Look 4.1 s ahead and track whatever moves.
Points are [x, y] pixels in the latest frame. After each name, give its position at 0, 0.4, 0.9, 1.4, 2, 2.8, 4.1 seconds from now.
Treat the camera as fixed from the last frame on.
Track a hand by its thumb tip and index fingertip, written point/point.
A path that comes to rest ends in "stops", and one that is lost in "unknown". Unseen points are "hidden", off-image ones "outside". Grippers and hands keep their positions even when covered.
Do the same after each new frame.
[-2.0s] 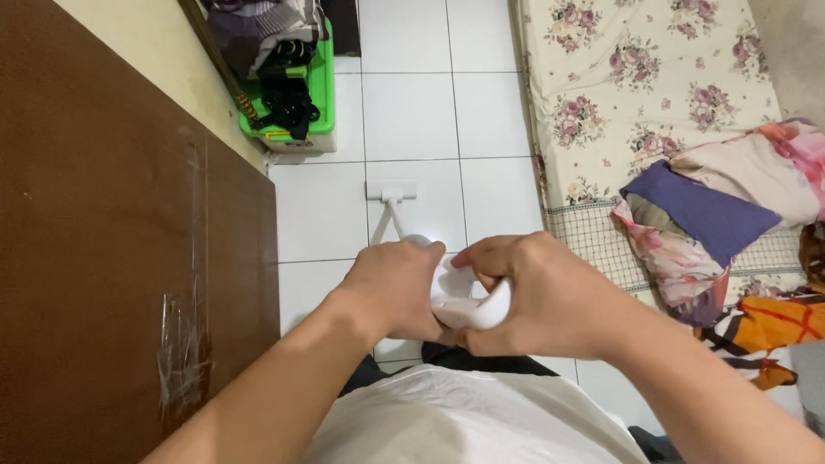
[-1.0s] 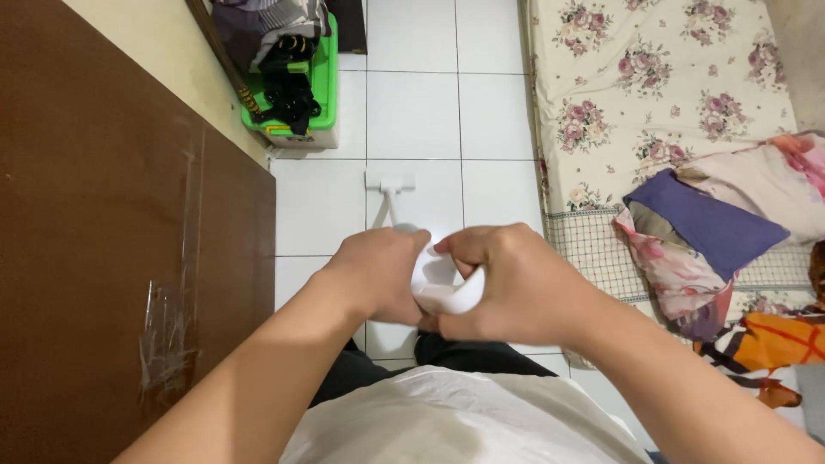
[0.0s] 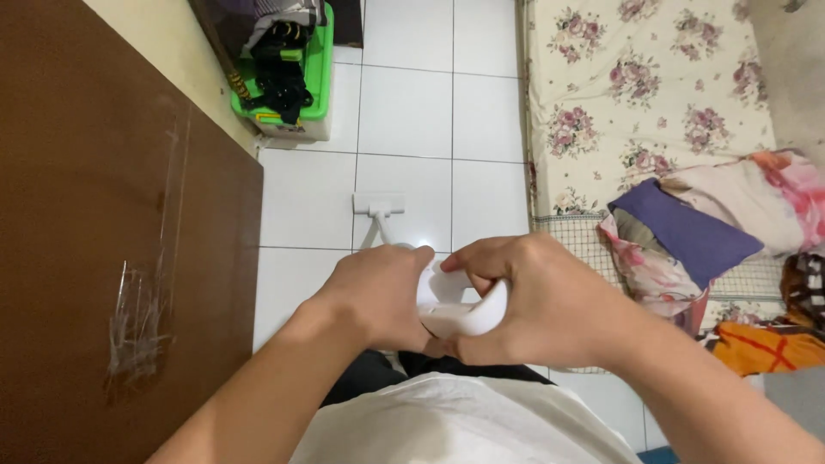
white stick vacuum cleaner: [436, 281] [434, 273] [439, 291] [451, 324] [450, 334] [453, 321] [453, 308]
left hand: [443, 361]/[420, 283] [430, 336]/[415, 262] [426, 355]/[420, 281] [442, 399]/[429, 315] [442, 419]/[423, 324] [450, 390]/[432, 311] [446, 379]/[438, 304]
right hand: [457, 353]/[454, 276] [449, 331]/[484, 290] [448, 362]/[466, 319] [474, 403]/[489, 360] [468, 424]/[480, 364] [481, 395]/[511, 351] [479, 387]/[494, 346]

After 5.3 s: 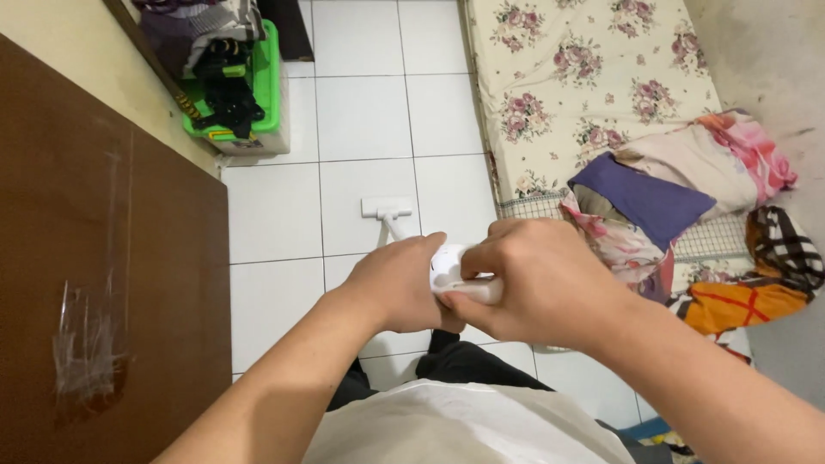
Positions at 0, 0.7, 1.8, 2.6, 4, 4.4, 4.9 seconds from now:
white stick vacuum cleaner: [443, 264] [437, 270] [435, 264] [435, 271] [432, 296] [438, 298] [443, 296]
left hand: [456, 330]/[438, 270] [405, 264]/[382, 271] [453, 255]/[444, 239] [445, 284]/[452, 257] [451, 249]/[444, 282] [457, 249]/[448, 276] [454, 262]/[457, 269]
right hand: [453, 302]/[471, 284] [455, 309]/[471, 275] [458, 317]/[473, 294] [450, 323]/[455, 296] [438, 326]/[442, 304] [448, 333]/[448, 316] [452, 334]/[453, 306]

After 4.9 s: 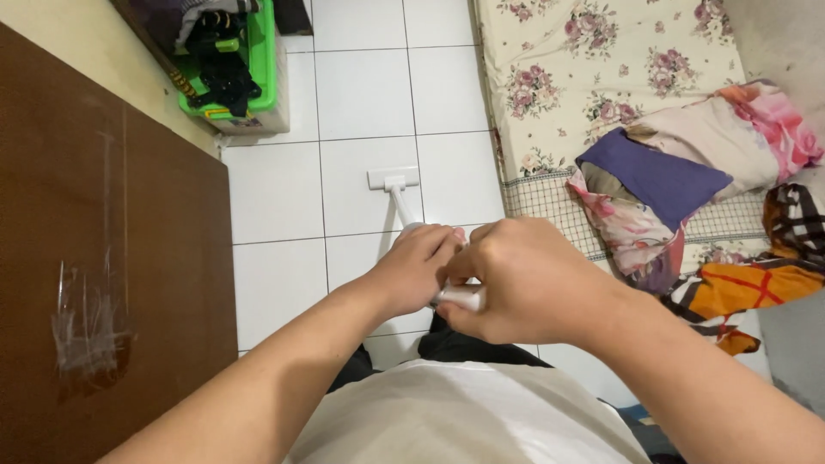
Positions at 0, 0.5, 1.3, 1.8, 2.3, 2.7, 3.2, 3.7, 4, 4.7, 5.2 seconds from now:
white stick vacuum cleaner: [445, 273] [445, 271] [442, 272] [458, 277] [468, 259] [469, 263] [492, 277] [514, 289] [480, 278] [460, 277] [455, 275]
left hand: [457, 239]/[460, 248] [449, 241]/[459, 245] [447, 246]/[455, 247] [460, 252]/[467, 248] [470, 229]/[475, 234] [470, 233]/[472, 229] [491, 254]/[495, 253] [516, 261]/[518, 267] [484, 250]/[490, 247] [470, 252]/[478, 248] [462, 251]/[469, 249]
right hand: [452, 310]/[453, 282] [457, 307]/[474, 283] [452, 308]/[469, 287] [473, 310]/[489, 286] [490, 288]/[495, 264] [490, 285]/[504, 267] [514, 314]/[522, 290] [537, 333]/[561, 310] [490, 312]/[517, 299] [468, 311]/[478, 292] [463, 308]/[478, 294]

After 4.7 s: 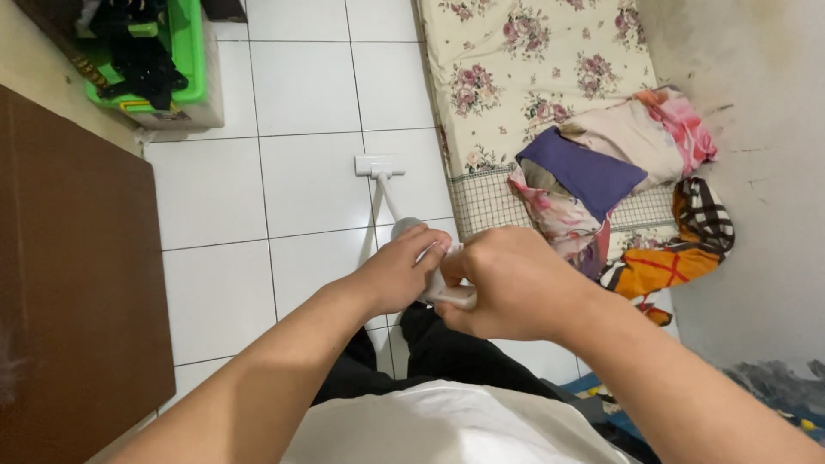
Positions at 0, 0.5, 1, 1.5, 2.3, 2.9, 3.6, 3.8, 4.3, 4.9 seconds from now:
white stick vacuum cleaner: [436, 276] [431, 273] [456, 248] [486, 243] [481, 241] [494, 252] [494, 278] [475, 266] [497, 281] [515, 261]
left hand: [442, 249]/[449, 245] [435, 248]/[440, 246] [467, 263]/[457, 231] [491, 268]/[496, 248] [486, 262]/[490, 229] [505, 270]/[494, 247] [511, 298]/[493, 263] [478, 284]/[474, 248] [502, 303]/[492, 266] [525, 285]/[508, 261]
right hand: [451, 310]/[458, 290] [446, 307]/[459, 292] [491, 293]/[484, 268] [522, 293]/[521, 271] [517, 283]/[500, 268] [530, 306]/[529, 280] [536, 334]/[526, 308] [503, 318]/[483, 291] [544, 341]/[528, 316] [562, 321]/[550, 296]

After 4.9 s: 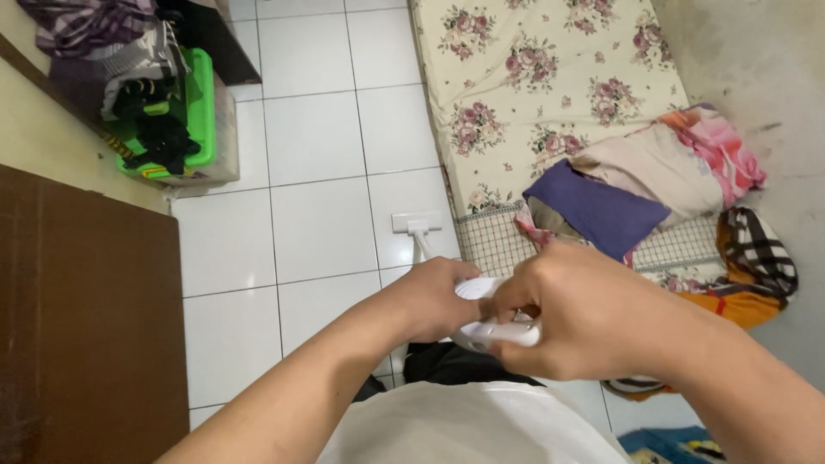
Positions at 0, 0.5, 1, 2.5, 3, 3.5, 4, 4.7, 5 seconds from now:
white stick vacuum cleaner: [474, 289] [468, 235] [460, 175] outside outside outside outside outside outside
left hand: [491, 313]/[484, 288] [479, 252]/[464, 219] [473, 195]/[465, 184] outside outside outside outside outside outside
right hand: [503, 353]/[499, 325] [491, 280]/[480, 254] [483, 206]/[464, 186] outside outside outside outside outside outside

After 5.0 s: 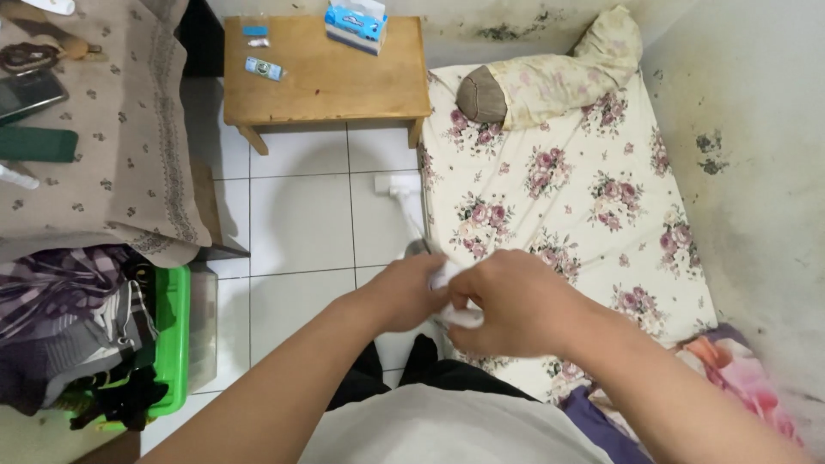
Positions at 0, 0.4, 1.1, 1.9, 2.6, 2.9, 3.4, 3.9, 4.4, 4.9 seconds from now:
white stick vacuum cleaner: [443, 276] [450, 295] [444, 308] [452, 299] [425, 306] [403, 291] [394, 291] [398, 310] [374, 288] [380, 299]
left hand: [452, 295]/[444, 263] [459, 318]/[448, 290] [455, 335]/[442, 297] [466, 316]/[461, 288] [439, 324]/[431, 299] [417, 306]/[412, 278] [410, 308]/[406, 281] [421, 326]/[408, 304] [391, 301]/[384, 270] [398, 310]/[386, 278]
right hand: [456, 337]/[460, 311] [467, 363]/[472, 332] [461, 380]/[467, 350] [479, 365]/[485, 335] [452, 372]/[451, 339] [429, 354]/[434, 331] [421, 359]/[423, 329] [428, 404]/[429, 356] [405, 357]/[405, 329] [402, 358]/[399, 340]

